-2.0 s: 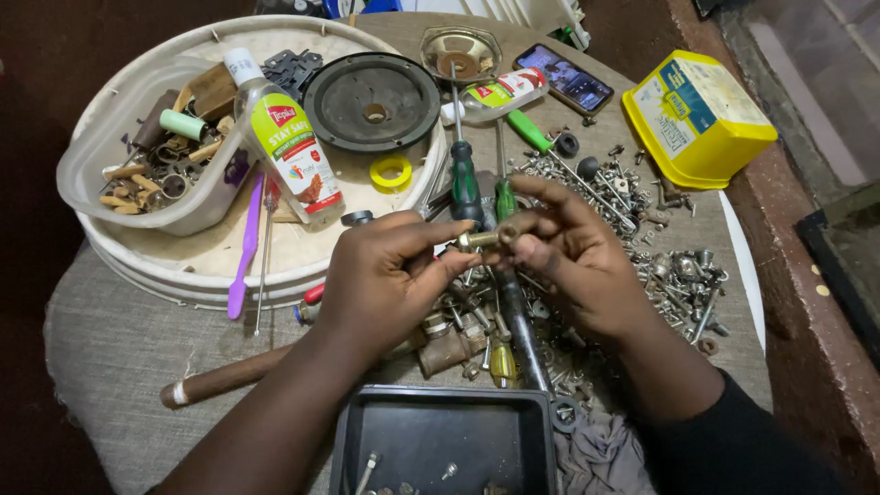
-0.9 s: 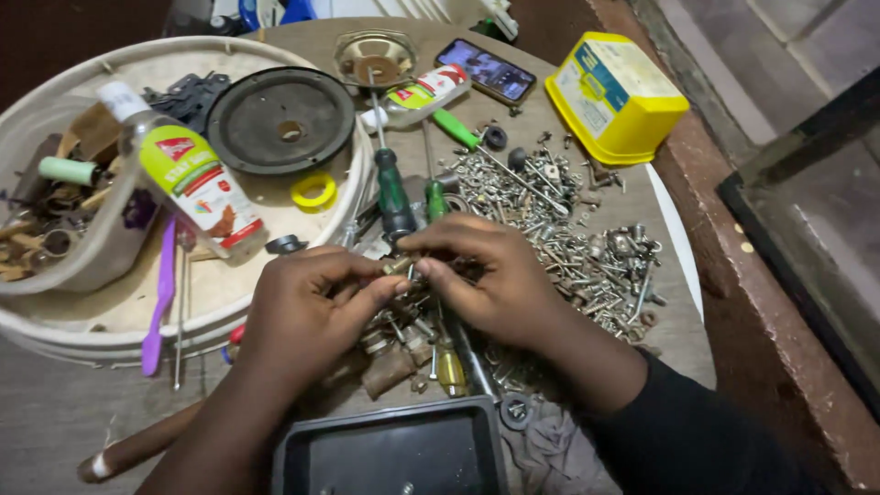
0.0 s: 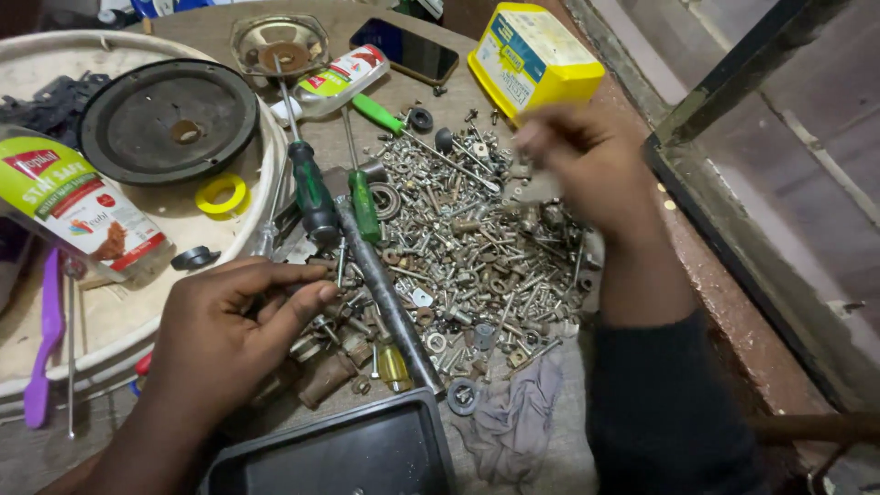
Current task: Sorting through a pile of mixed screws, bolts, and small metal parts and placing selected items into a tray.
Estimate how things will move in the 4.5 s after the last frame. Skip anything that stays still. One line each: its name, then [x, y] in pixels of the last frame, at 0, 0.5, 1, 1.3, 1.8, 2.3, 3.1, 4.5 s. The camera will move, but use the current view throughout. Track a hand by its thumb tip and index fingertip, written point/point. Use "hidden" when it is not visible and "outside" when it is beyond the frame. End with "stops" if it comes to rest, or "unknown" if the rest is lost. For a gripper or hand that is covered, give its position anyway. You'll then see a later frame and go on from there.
short dark hex bolt: hidden hidden hidden [535, 150] [314, 261] [315, 264] [316, 269] [335, 262]
left hand: [330, 292]/[331, 271] [326, 292]/[330, 272] [324, 292]/[327, 278] [325, 290]/[328, 276] [303, 283]/[281, 252] [284, 267]/[280, 245] [301, 285]/[307, 270] [321, 288]/[331, 275]
right hand: [524, 138]/[517, 122] [611, 114]/[607, 119] [540, 157]/[536, 144] [542, 153]/[547, 147] [322, 256]/[317, 264] [333, 254]/[311, 214] [309, 288]/[289, 243] [312, 294]/[310, 268]

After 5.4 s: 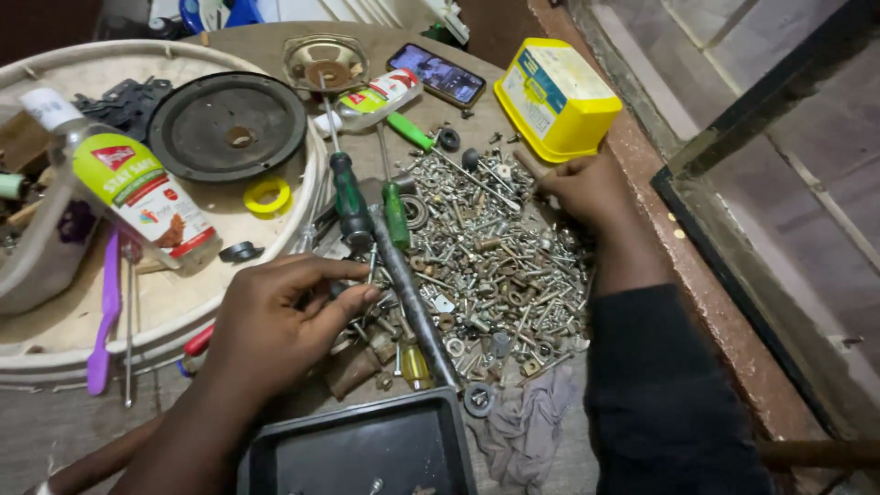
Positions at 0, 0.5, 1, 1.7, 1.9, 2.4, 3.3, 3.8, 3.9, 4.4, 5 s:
long rusty bolt: [528, 162] [515, 150] [356, 260] [357, 269] [358, 271] [365, 269] [380, 276] [532, 208] stops
left hand: [369, 295]/[372, 269] [365, 287]/[372, 267] [343, 267]/[349, 265] [362, 290]/[360, 297] [363, 289]/[342, 300] [364, 295]/[351, 298] [379, 309]/[367, 280] [353, 279]/[350, 279] [352, 280]/[349, 282] [355, 286]/[350, 287] [380, 323]/[375, 264]
right hand: [538, 193]/[555, 193] [536, 169]/[530, 166] [363, 276]/[345, 241] [368, 276]/[350, 239] [378, 276]/[341, 238] [382, 272]/[356, 265] [405, 263]/[384, 258] [556, 180]/[551, 172] [559, 186]/[555, 179] [533, 295]/[544, 293] [395, 275]/[388, 269]

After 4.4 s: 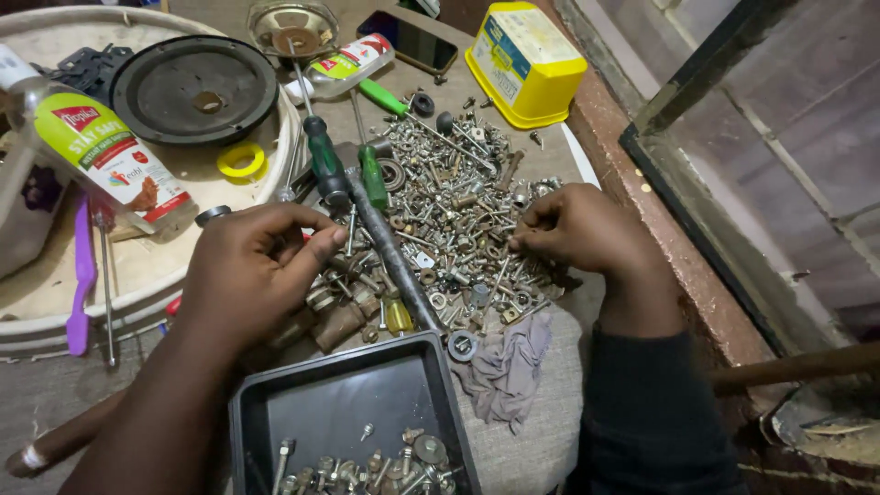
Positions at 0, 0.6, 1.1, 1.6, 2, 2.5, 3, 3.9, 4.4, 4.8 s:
small brassy hex nut: hidden hidden [325, 217] [331, 227] [330, 229] [324, 223] [328, 224] [330, 225] [363, 255] [364, 255]
rusty hex bolt: hidden [369, 229] [342, 208] [351, 218] [347, 222] [345, 216] [347, 219] [345, 221] hidden hidden
left hand: [337, 237]/[332, 239] [363, 264]/[355, 206] [336, 231]/[323, 194] [334, 230]/[339, 216] [335, 236]/[338, 218] [328, 231]/[333, 209] [333, 234]/[337, 211] [338, 232]/[341, 224] [359, 266]/[350, 252] [365, 272]/[364, 256]
right hand: [510, 247]/[521, 246] [375, 219]/[368, 216] [370, 199]/[350, 183] [361, 226]/[351, 193] [355, 227]/[350, 208] [364, 229]/[348, 185] [363, 228]/[352, 196] [355, 218]/[350, 210] [502, 222]/[505, 225] [497, 236]/[513, 230]

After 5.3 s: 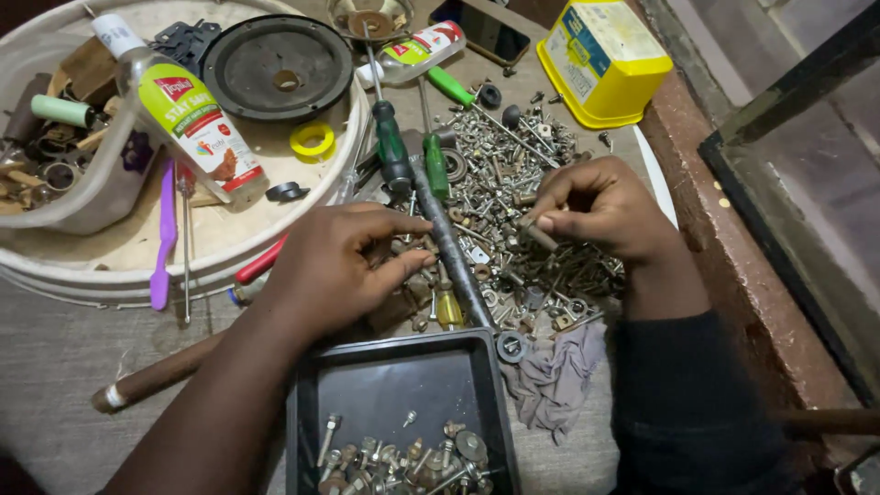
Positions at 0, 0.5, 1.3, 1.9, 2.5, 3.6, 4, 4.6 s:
small brassy hex nut: [432, 243] [437, 243] [434, 242] [429, 234] [424, 226] [412, 212] [415, 219] [417, 224]
thick grey-brown bolt: [539, 237] [464, 248] hidden hidden hidden hidden hidden hidden
slim brassy bolt: hidden hidden hidden [568, 233] [446, 222] [431, 207] [431, 215] [430, 226]
left hand: [427, 255]/[437, 226] [433, 256]/[447, 225] [434, 261]/[432, 230] [430, 256]/[429, 239] [427, 241]/[431, 216] [408, 220]/[413, 209] [411, 226]/[420, 211] [416, 229]/[423, 218]
right hand: [531, 227]/[532, 220] [459, 235]/[457, 234] [644, 150]/[625, 143] [585, 242]/[583, 242] [461, 231]/[454, 210] [451, 222]/[438, 187] [443, 222]/[436, 188] [431, 223]/[427, 210]

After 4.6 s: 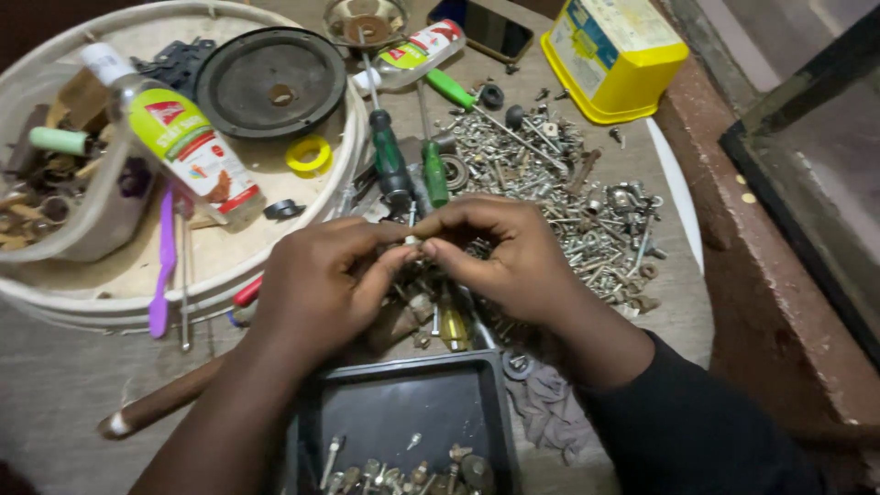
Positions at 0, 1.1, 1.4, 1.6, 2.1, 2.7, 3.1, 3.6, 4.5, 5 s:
thick brassy threaded bolt: hidden [520, 209] [442, 239] [430, 231] [429, 230] [427, 227] [429, 232] [438, 239] hidden hidden
left hand: [409, 249]/[418, 237] [420, 270]/[425, 241] [431, 270]/[425, 239] [412, 242]/[414, 218] [420, 255]/[424, 236] [407, 236]/[407, 220] [409, 242]/[410, 226] [418, 250]/[416, 234] [421, 271]/[421, 251] [428, 269]/[427, 256]
right hand: [425, 243]/[420, 230] [526, 209]/[530, 200] [459, 228]/[450, 231] [450, 219]/[439, 209] [435, 235]/[412, 217] [449, 228]/[439, 208] [450, 234]/[440, 211] [590, 132]/[569, 128] [527, 263]/[518, 235] [512, 233]/[512, 209]

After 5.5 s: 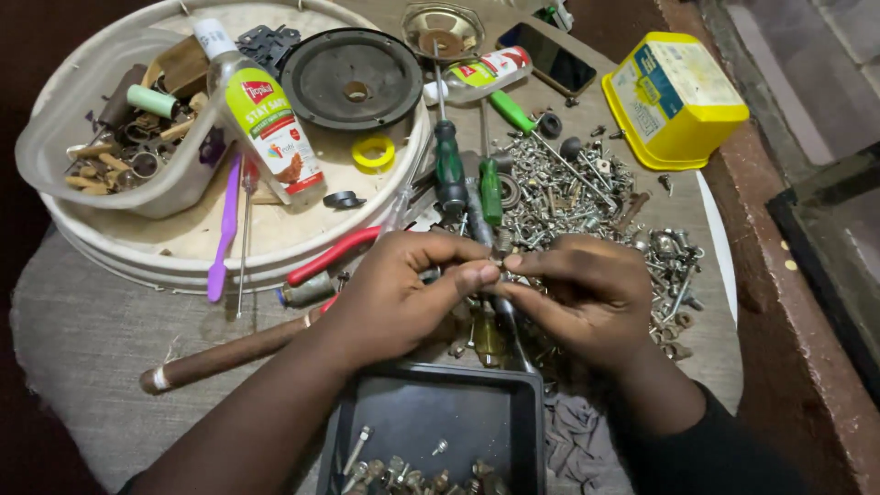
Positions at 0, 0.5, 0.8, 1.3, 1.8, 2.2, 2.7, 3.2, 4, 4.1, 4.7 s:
short grey bolt: [506, 272] [506, 259] [508, 266] [505, 258] [501, 250] [499, 255] [495, 261] [491, 269] [497, 258] stops
left hand: [490, 272]/[499, 270] [482, 268]/[478, 252] [486, 272]/[491, 256] [483, 269]/[487, 246] [480, 265]/[481, 242] [491, 286]/[495, 261] [483, 278]/[485, 260] [477, 270]/[478, 253] stops
right hand: [501, 290]/[512, 265] [501, 269]/[498, 252] [501, 278]/[500, 262] [500, 271]/[495, 253] [532, 242]/[515, 229] [506, 264]/[503, 296] [504, 267]/[490, 271] [495, 281]/[503, 252] [515, 250]/[492, 261] [506, 261]/[491, 254] [502, 272]/[506, 251]

